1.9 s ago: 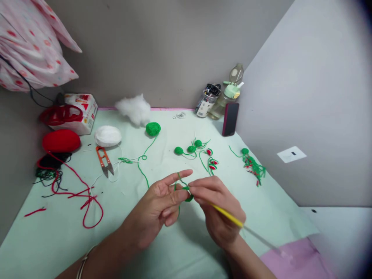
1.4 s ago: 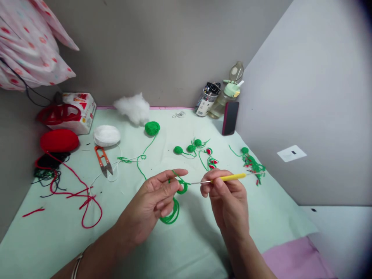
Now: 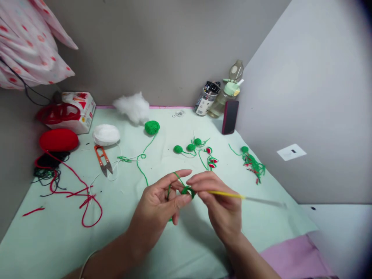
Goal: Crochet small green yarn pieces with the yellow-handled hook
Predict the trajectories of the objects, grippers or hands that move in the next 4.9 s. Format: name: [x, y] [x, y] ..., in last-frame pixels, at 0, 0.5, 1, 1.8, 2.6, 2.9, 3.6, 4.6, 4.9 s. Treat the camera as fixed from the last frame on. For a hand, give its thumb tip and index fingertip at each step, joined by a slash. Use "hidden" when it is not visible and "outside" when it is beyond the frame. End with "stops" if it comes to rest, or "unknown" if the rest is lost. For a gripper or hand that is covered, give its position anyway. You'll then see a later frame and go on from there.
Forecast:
yellow-handled crochet hook: [224, 195] [202, 226] [223, 186] [237, 187] [236, 205] [227, 222] [208, 229] [201, 222] [212, 207]
small green crochet piece: [188, 192] [186, 189] [188, 192] [186, 190] [185, 191] [181, 189] [176, 184] [174, 179] [174, 180]
loose green yarn strand: [171, 215] [171, 216] [171, 212] [169, 211] [169, 211] [165, 201] [166, 206] [162, 205] [161, 204]
left hand: [192, 191]/[189, 172] [192, 185]/[191, 173] [192, 190]/[190, 175] [188, 186]/[186, 170] [187, 188]/[185, 173] [182, 188]/[185, 176] [177, 180]/[177, 168] [179, 178]/[175, 164] [179, 181]/[176, 169]
right hand: [204, 187]/[197, 187] [191, 196]/[182, 190] [203, 184]/[197, 184] [214, 187]/[206, 186] [206, 195]/[196, 196] [198, 198]/[185, 201] [189, 194]/[176, 195] [185, 192]/[171, 190] [189, 189]/[176, 187]

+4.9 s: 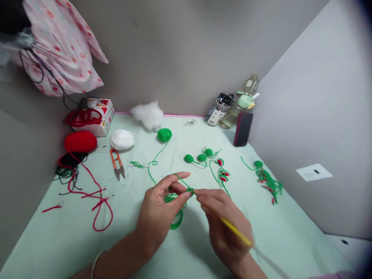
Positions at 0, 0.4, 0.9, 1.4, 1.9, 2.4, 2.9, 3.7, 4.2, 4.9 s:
yellow-handled crochet hook: [232, 228] [237, 228] [234, 198] [236, 193] [235, 195] [212, 236] [253, 219] [228, 206] [161, 173] [194, 211]
small green crochet piece: [189, 192] [197, 198] [199, 202] [195, 201] [197, 206] [196, 200] [195, 198] [193, 204] [151, 167] [181, 196]
loose green yarn strand: [175, 217] [177, 220] [179, 222] [177, 221] [188, 187] [180, 225] [184, 221] [181, 227] [177, 208] [171, 212]
left hand: [194, 193]/[191, 180] [202, 194]/[197, 175] [203, 199]/[200, 178] [201, 204]/[198, 175] [203, 208]/[202, 178] [203, 195]/[199, 178] [204, 195]/[199, 181] [199, 188]/[195, 189] [152, 153]/[143, 156] [192, 191]/[185, 194]
right hand: [205, 204]/[193, 201] [208, 204]/[200, 200] [214, 195]/[207, 196] [219, 193]/[213, 194] [218, 196]/[211, 198] [203, 205]/[200, 199] [220, 207]/[217, 202] [200, 197]/[196, 193] [184, 175]/[180, 178] [182, 173]/[178, 178]

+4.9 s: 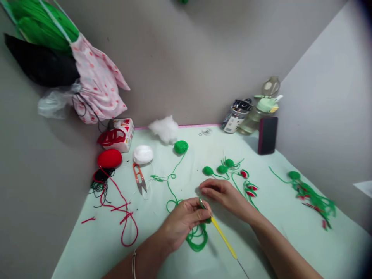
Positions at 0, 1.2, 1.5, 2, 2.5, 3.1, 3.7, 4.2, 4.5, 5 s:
yellow-handled crochet hook: [222, 235] [197, 221] [191, 228] [193, 234] [197, 213] [219, 196] [218, 196] [213, 198] [216, 194] [226, 185]
small green crochet piece: [205, 216] [193, 199] [195, 204] [197, 211] [191, 206] [189, 200] [189, 200] [194, 214] [197, 211] [187, 196]
orange thread snips: [139, 178] [225, 184] [225, 190] [213, 205] [216, 187] stops
loose green yarn strand: [196, 235] [203, 225] [210, 228] [204, 228] [197, 229] [215, 211] [214, 208] [214, 221] stops
left hand: [217, 212]/[209, 213] [189, 193]/[187, 199] [199, 207]/[201, 192] [205, 222]/[207, 191] [199, 191]/[191, 182] [207, 200]/[198, 192] [204, 201]/[201, 199] [204, 216]/[203, 219] [198, 215]/[203, 216] [200, 197]/[196, 200]
right hand: [203, 188]/[199, 193] [224, 175]/[215, 181] [221, 194]/[208, 194] [211, 198]/[208, 218] [193, 212]/[197, 210] [203, 196]/[205, 203] [205, 194]/[213, 209] [205, 197]/[212, 216] [206, 194]/[213, 214] [216, 185]/[210, 198]

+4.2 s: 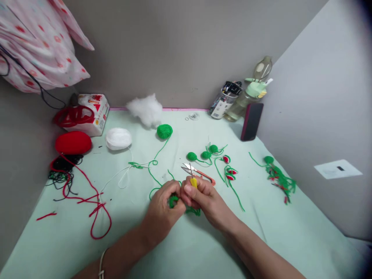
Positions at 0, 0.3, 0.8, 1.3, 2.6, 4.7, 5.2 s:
yellow-handled crochet hook: [194, 184] [197, 179] [208, 171] [193, 253] [193, 253] [202, 233] [237, 213]
small green crochet piece: [173, 201] [176, 197] [166, 182] [166, 179] [178, 185] [214, 161] [214, 161]
loose green yarn strand: [192, 209] [192, 209] [192, 209] [192, 209] [192, 209] [215, 234] [226, 259]
left hand: [183, 202]/[182, 205] [177, 202]/[182, 203] [180, 184]/[176, 187] [176, 177]/[172, 176] [184, 185]/[178, 179] [162, 159]/[163, 156] [140, 115]/[137, 116]
right hand: [184, 184]/[191, 202] [187, 181]/[193, 200] [197, 171]/[191, 184] [197, 173]/[193, 175] [183, 183]/[183, 184] outside [256, 199]/[249, 198]

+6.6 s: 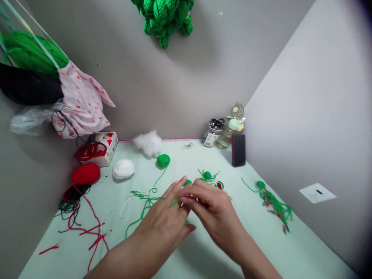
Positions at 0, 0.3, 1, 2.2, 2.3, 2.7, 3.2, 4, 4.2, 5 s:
yellow-handled crochet hook: [219, 192] [221, 195] hidden [214, 190] [212, 191] [211, 191] [224, 183] [206, 200] [202, 202] [245, 199]
loose green yarn strand: [171, 204] [181, 193] [175, 188] [182, 193] [182, 191] [182, 186] [146, 232] [169, 218] [162, 235] [151, 240]
left hand: [193, 225]/[206, 198] [194, 210]/[206, 205] [180, 183]/[180, 176] [192, 197]/[192, 182] [191, 196]/[190, 179] [183, 188]/[185, 177] [163, 187]/[160, 193] [179, 191]/[192, 191] [180, 190]/[188, 187] [187, 191]/[183, 170]
right hand: [185, 198]/[177, 204] [198, 195]/[196, 205] [198, 182]/[188, 199] [188, 189]/[191, 196] [187, 192]/[189, 197] [187, 193]/[187, 197] [201, 180]/[200, 188] [184, 194]/[185, 206] [179, 198]/[178, 209] [260, 185]/[231, 194]

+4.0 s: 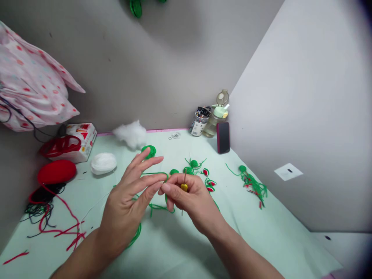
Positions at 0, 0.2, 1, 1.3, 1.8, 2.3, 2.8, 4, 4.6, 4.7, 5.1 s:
yellow-handled crochet hook: [184, 187] [180, 189] [220, 182] [201, 196] [198, 174] [200, 241] [211, 190] [207, 198] [205, 195] [205, 195] [208, 189]
loose green yarn strand: [145, 209] [136, 227] [127, 233] [128, 238] [121, 239] [156, 187] [170, 189] [166, 185] [166, 181] [166, 181] [160, 176]
left hand: [158, 180]/[171, 179] [159, 179]/[167, 175] [167, 179]/[164, 159] [179, 193]/[177, 172] [173, 212]/[181, 187] [162, 182]/[168, 168] [178, 198]/[183, 175] [176, 189]/[175, 169] [176, 183]/[172, 167] [176, 183]/[172, 167] [171, 180]/[169, 163]
right hand: [160, 182]/[164, 195] [155, 187]/[157, 199] [234, 166]/[208, 178] [183, 194]/[168, 194] [189, 176]/[182, 197] [176, 219]/[159, 211] [197, 188]/[184, 203] [190, 199]/[180, 196] [187, 195]/[176, 191] [188, 194]/[176, 191] [194, 189]/[184, 185]

